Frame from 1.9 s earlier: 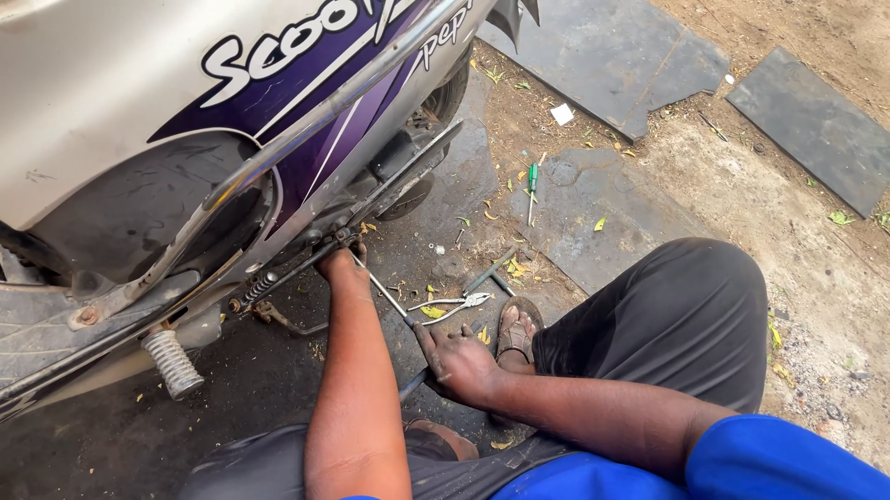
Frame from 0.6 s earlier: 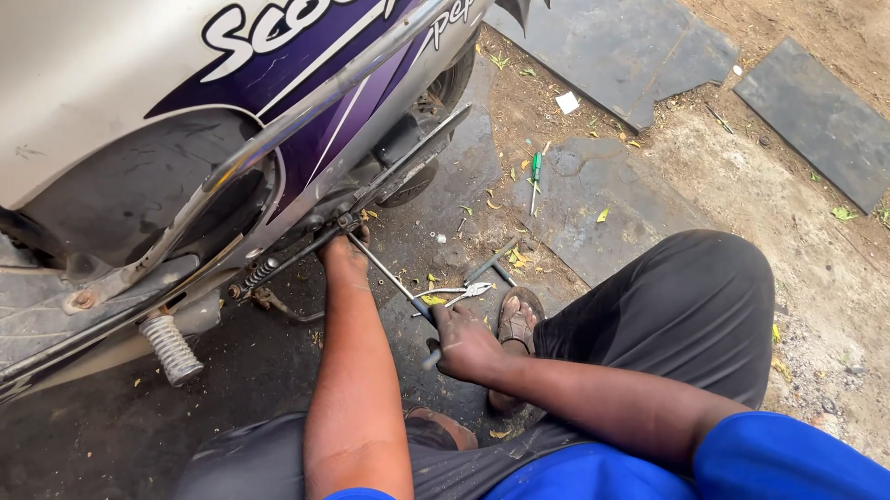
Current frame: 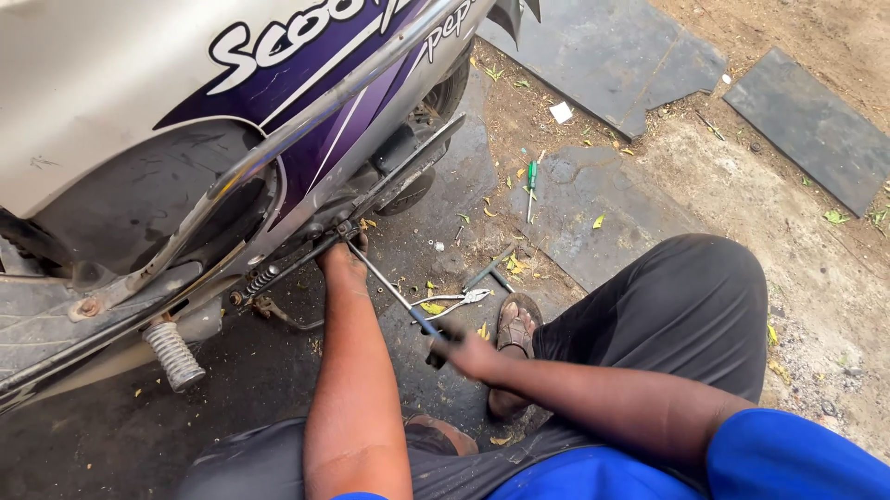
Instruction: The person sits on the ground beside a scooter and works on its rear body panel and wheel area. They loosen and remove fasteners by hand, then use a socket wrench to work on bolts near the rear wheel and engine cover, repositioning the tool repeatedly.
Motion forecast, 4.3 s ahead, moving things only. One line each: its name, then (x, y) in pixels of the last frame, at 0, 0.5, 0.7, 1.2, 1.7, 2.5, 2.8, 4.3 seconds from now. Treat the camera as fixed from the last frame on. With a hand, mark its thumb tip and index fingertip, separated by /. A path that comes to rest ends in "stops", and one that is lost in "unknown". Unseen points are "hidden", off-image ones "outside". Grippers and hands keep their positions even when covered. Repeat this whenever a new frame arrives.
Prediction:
T-handle socket wrench with blue grip: (399, 299) (398, 295) (400, 298) (394, 303) (398, 297) (396, 293) (395, 297) (419, 345)
left hand: (332, 222)/(340, 218) (333, 217)/(335, 221) (330, 218)/(337, 218) (330, 221)/(336, 221) (330, 221)/(334, 224) (326, 228)/(336, 227) (325, 227)/(333, 226) (355, 319)/(355, 320)
right hand: (430, 329)/(427, 330) (424, 337)/(427, 327) (427, 336)/(421, 335) (424, 364)/(430, 321) (410, 331)/(424, 333) (417, 328)/(434, 329) (420, 330)/(427, 320) (467, 239)/(474, 233)

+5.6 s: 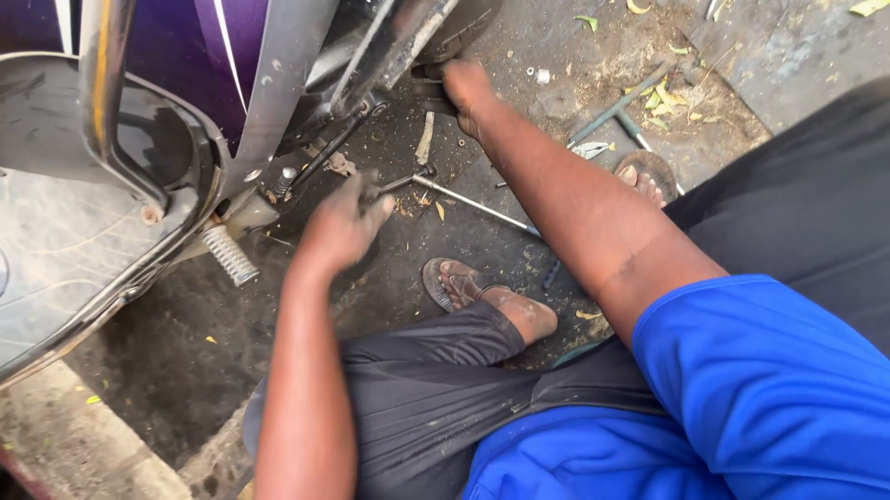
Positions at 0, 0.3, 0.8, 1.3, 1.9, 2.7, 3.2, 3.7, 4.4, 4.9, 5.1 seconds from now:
left hand: (387, 196)/(368, 170) (377, 270)/(355, 234) (396, 265)/(377, 237) (386, 262)/(371, 238) (394, 256)/(375, 230) (390, 261)/(372, 236) (393, 257)/(375, 232) (392, 255)/(375, 230) (398, 263)/(379, 238) (396, 258)/(378, 232) (397, 256)/(379, 230)
right hand: (434, 66)/(426, 60) (441, 65)/(437, 41) (438, 33)/(427, 33) (453, 27)/(440, 26) (436, 30)/(427, 34) (433, 30)/(413, 36) (442, 23)/(414, 37) (446, 25)/(415, 45) (421, 45)/(405, 52) (428, 31)/(406, 39) (443, 34)/(415, 41)

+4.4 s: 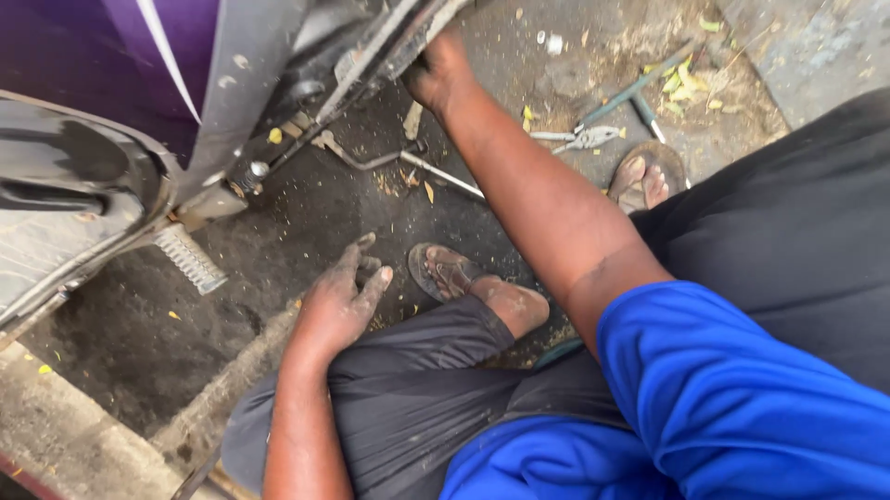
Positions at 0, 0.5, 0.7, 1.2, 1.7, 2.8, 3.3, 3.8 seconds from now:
T-handle socket wrench with blue grip: (456, 182) (456, 182) (456, 182) (456, 182) (456, 182) (491, 149) (538, 10) outside
left hand: (388, 271)/(365, 237) (386, 267)/(364, 231) (387, 265)/(365, 229) (385, 262)/(362, 229) (388, 251)/(361, 219) (378, 254)/(339, 221) unknown
right hand: outside/(395, 3) outside outside outside outside/(429, 4) (535, 121)/(543, 101) (534, 26)/(561, 6) outside

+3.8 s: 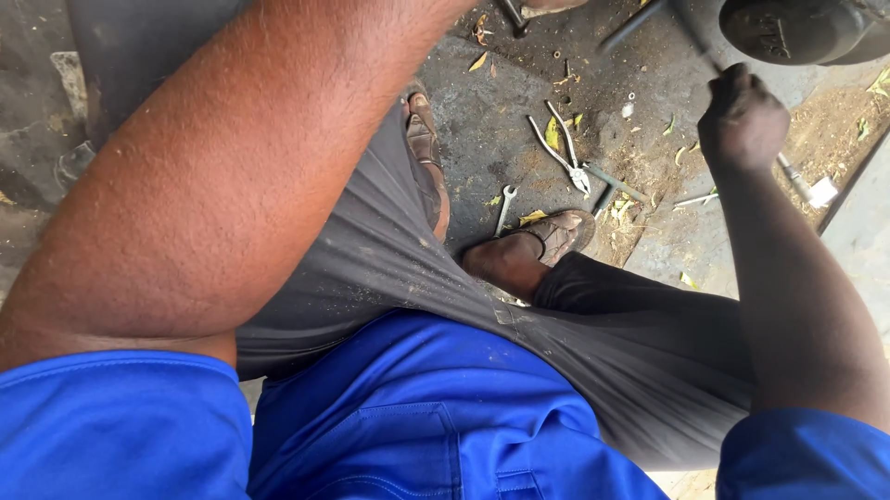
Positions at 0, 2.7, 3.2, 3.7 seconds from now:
T-handle socket wrench with blue grip: (726, 79) (743, 97) (741, 92) (706, 114)
right hand: (719, 78)/(726, 98) (745, 95)/(753, 115) (745, 95)/(751, 113) (701, 107)/(705, 114)

